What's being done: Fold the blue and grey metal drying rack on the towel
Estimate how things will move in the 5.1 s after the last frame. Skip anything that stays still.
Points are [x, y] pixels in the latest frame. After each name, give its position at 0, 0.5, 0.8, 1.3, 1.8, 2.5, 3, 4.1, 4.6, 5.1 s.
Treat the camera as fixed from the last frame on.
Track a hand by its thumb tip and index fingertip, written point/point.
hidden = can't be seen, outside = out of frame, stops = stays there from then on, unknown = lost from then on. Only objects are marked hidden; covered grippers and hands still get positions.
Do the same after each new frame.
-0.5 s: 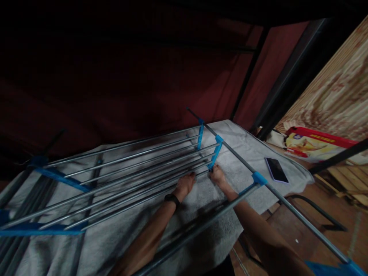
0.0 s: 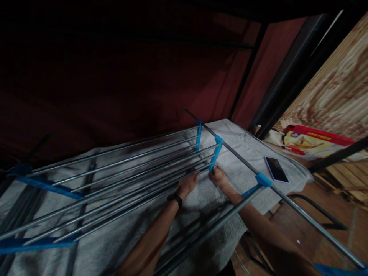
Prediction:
blue and grey metal drying rack: [158, 188] [160, 188] [160, 189] [163, 190] [162, 192] [162, 192] [162, 189] [160, 195] [155, 198] [158, 196]
left hand: [197, 177]/[199, 173] [198, 176]/[200, 172] [203, 176]/[204, 171] [203, 179]/[207, 173] [204, 178]/[208, 172] [204, 179]/[207, 173] [201, 180]/[201, 180] unknown
right hand: [212, 173]/[211, 169] [213, 173]/[211, 171] [213, 174]/[211, 172] [213, 176]/[211, 173] [213, 176]/[211, 173] [212, 176]/[211, 172] [212, 176]/[211, 173] [212, 177]/[211, 174] [212, 178]/[213, 177] [212, 177]/[211, 173]

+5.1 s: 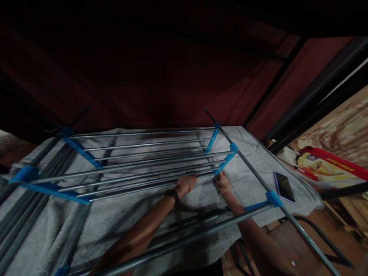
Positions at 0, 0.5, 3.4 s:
left hand: [198, 180]/[196, 179] [203, 179]/[207, 174] [152, 215]/[156, 201]
right hand: [216, 178]/[216, 174] [216, 179]/[216, 173] [209, 181]/[211, 180]

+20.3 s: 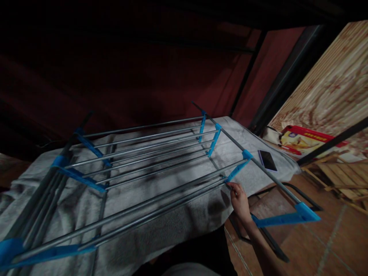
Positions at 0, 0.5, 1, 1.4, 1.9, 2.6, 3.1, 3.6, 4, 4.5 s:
blue and grey metal drying rack: [164, 175] [168, 175] [168, 176] [165, 173] [166, 172] [173, 169] [172, 169] [171, 169] [164, 174] [164, 174]
right hand: [233, 192]/[227, 185] [226, 194]/[222, 187] [225, 196]/[221, 189] [232, 194]/[233, 186] [229, 180]/[231, 177] [228, 174]/[228, 175] [228, 174]/[228, 175] [228, 174]/[228, 175] [228, 177]/[229, 175] [228, 178]/[230, 176]

